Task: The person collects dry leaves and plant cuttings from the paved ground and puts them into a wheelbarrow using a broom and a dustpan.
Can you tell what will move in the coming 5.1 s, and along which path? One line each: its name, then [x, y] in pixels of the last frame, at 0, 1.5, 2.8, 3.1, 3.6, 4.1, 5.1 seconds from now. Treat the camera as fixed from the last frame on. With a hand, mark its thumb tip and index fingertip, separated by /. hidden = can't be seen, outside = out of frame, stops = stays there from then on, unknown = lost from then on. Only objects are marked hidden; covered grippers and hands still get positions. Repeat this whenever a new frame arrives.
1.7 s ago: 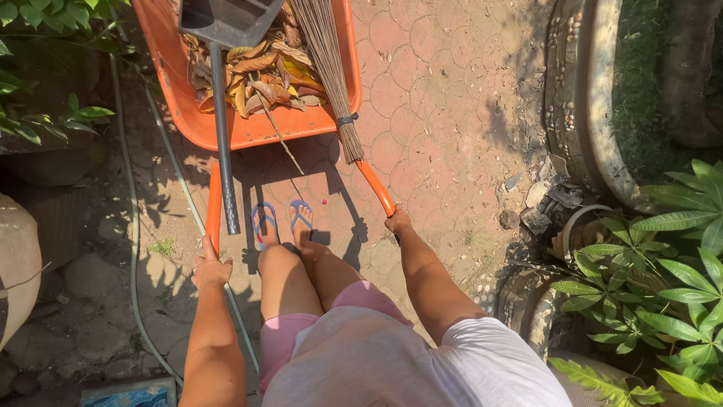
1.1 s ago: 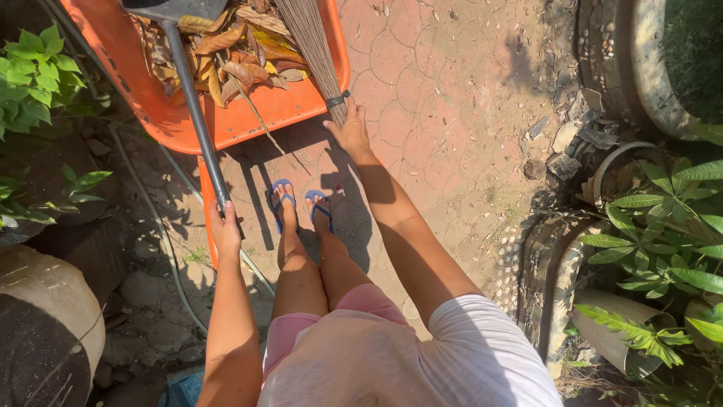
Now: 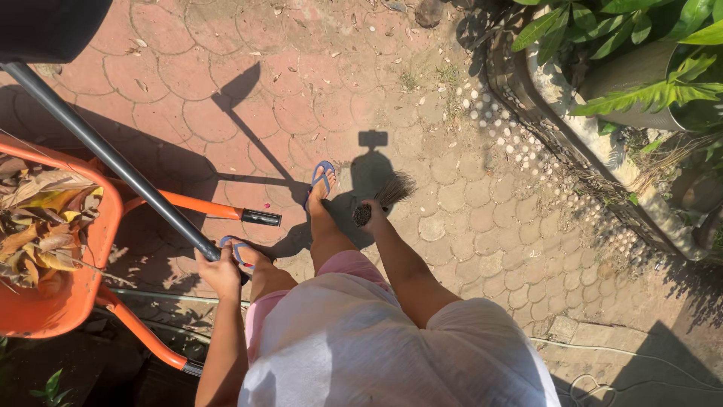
grey long-handled dustpan: [40, 34] outside outside outside outside outside outside
brown stick broom: [386, 196] outside outside outside outside outside outside
left hand: [227, 241]/[215, 244] outside outside outside outside outside outside
right hand: [360, 195]/[360, 198] outside outside outside outside outside outside

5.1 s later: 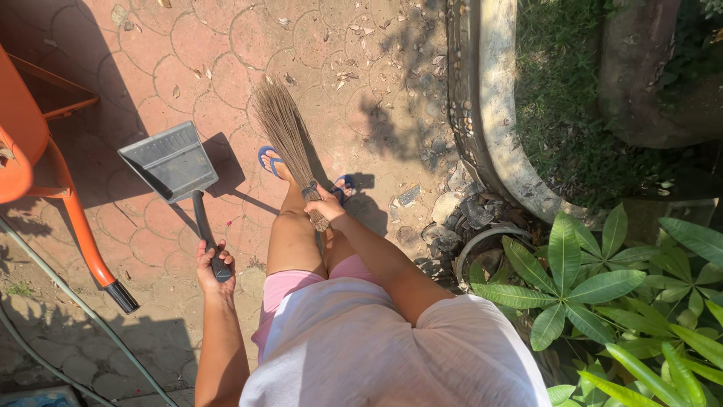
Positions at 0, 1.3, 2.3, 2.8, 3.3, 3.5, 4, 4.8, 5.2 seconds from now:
grey long-handled dustpan: [173, 166] outside outside outside outside outside outside outside outside
brown stick broom: [291, 147] outside outside outside outside outside outside outside outside
left hand: [211, 247]/[201, 238] [31, 92]/[32, 98] outside outside outside outside outside outside outside
right hand: [306, 207]/[309, 181] outside outside outside outside outside outside outside outside

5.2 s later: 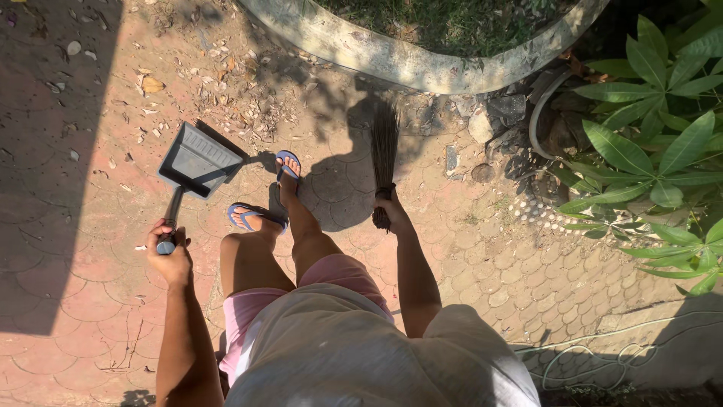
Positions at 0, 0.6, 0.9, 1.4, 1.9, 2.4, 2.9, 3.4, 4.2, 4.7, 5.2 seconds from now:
grey long-handled dustpan: [199, 164] [145, 157] [83, 156] outside outside outside outside outside outside hidden hidden
brown stick broom: [384, 158] [308, 149] [273, 164] [188, 120] [39, 127] outside outside outside outside outside outside
pile of dry leaf bits: [239, 104] [239, 104] [239, 104] [239, 104] outside [165, 112] stops
left hand: [182, 231]/[170, 231] [120, 219]/[104, 218] [50, 225]/[31, 224] outside outside outside outside outside outside unknown
right hand: [371, 202]/[380, 183] [312, 220]/[327, 191] [246, 183]/[259, 180] [164, 165]/[174, 161] [74, 208]/[94, 155] outside/[16, 131] outside outside outside outside outside

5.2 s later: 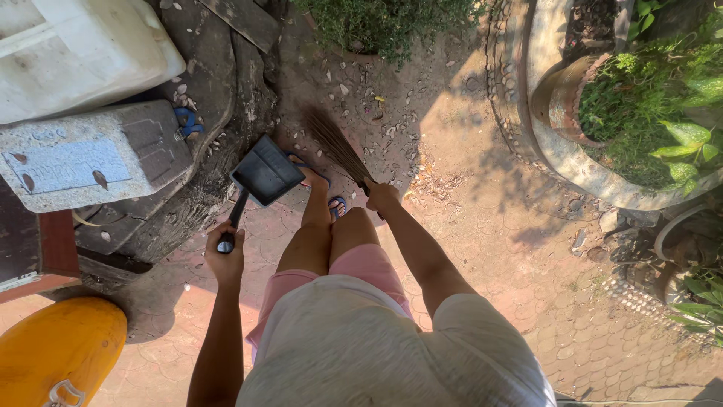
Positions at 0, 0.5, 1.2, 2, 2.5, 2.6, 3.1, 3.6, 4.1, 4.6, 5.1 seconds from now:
grey long-handled dustpan: [265, 173] [274, 228] [283, 268] [267, 202] [308, 166] [315, 163] [375, 112] [445, 88] [546, 49] outside outside
brown stick broom: [341, 150] [338, 200] [376, 250] [361, 192] [373, 164] [387, 179] [402, 100] [473, 87] [541, 87] outside outside
left hand: [240, 232]/[233, 231] [251, 283]/[245, 284] [257, 316]/[253, 317] [223, 251]/[218, 246] [255, 223]/[251, 215] [259, 216]/[255, 209] [324, 163]/[321, 156] [402, 124]/[402, 116] [490, 88]/[495, 75] [552, 15]/[558, 4] outside
right hand: [374, 205]/[366, 176] [370, 247]/[359, 225] [405, 288]/[396, 271] [370, 250]/[375, 225] [372, 216]/[377, 198] [376, 230]/[386, 209] [406, 163]/[408, 140] [450, 150]/[462, 131] [517, 136]/[530, 127] outside outside

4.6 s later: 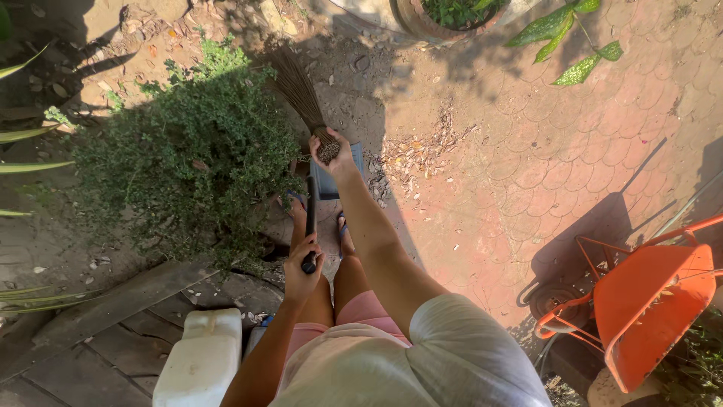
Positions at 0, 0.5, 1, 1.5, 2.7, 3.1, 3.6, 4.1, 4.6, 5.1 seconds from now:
grey long-handled dustpan: [331, 181] [342, 135] [346, 137] [372, 155] [441, 246] [448, 291] [494, 257] [522, 207] [618, 160] [704, 169]
brown stick broom: [305, 102] outside [261, 18] [358, 115] [461, 234] [463, 266] [495, 341] [516, 251] [624, 223] [621, 190]
pile of dry leaf bits: [418, 153] [418, 153] [418, 153] [418, 153] [418, 153] [418, 153] [418, 153] [551, 212] [617, 199] [609, 191]
left hand: [323, 256]/[317, 250] [309, 217]/[303, 211] [316, 212]/[311, 204] [333, 223]/[328, 217] [404, 302]/[402, 296] [416, 332]/[415, 329] [464, 290]/[466, 287] [496, 228]/[498, 223] [594, 173]/[598, 168] [704, 155]/[712, 150]
right hand: [329, 127]/[315, 131] [260, 21]/[251, 29] [278, 64]/[262, 70] [351, 154]/[352, 149] [465, 272]/[460, 264] [474, 294]/[466, 290] [493, 354]/[484, 353] [514, 263]/[509, 262] [594, 245]/[597, 246] [594, 213]/[599, 204]

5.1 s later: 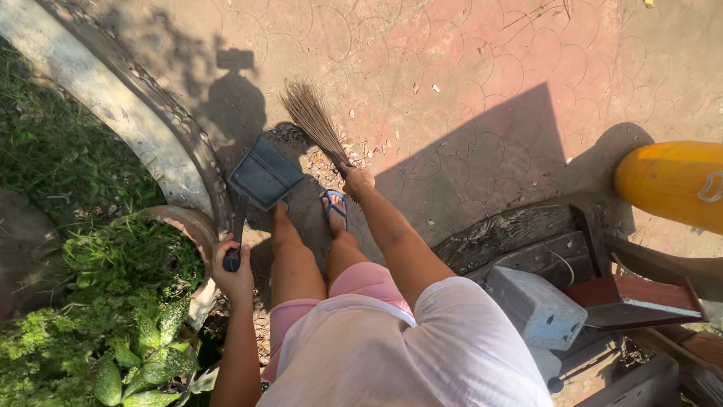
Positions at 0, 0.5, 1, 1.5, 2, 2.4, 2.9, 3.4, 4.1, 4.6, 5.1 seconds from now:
grey long-handled dustpan: [264, 176] [221, 29] [288, 45] [332, 13] [386, 133] [415, 175] [420, 175] [422, 168] [410, 160] [413, 144] [419, 110]
brown stick broom: [320, 130] [333, 71] [367, 157] [336, 166] [392, 235] [378, 233] [399, 227] [397, 187] [372, 184] [358, 197] [412, 173]
pile of dry leaf bits: [322, 153] [327, 118] [386, 151] [348, 166] [348, 166] [348, 166] [427, 188] [422, 171] [412, 163] [414, 148] [420, 113]
left hand: [246, 246]/[238, 246] [172, 98]/[162, 91] [179, 63]/[169, 56] outside [356, 108]/[360, 102] [384, 169]/[394, 165] [402, 159]/[409, 155] [394, 153]/[403, 151] [378, 145]/[387, 144] [378, 114]/[388, 114] [377, 86]/[384, 80]
right hand: [349, 185]/[340, 161] [339, 144]/[349, 113] [345, 215]/[360, 195] [335, 198]/[339, 204] [334, 276]/[356, 273] [350, 224]/[354, 238] [352, 236]/[357, 244] [344, 190]/[358, 196] [340, 180]/[335, 188] [340, 191]/[336, 193] [358, 190]/[374, 202]

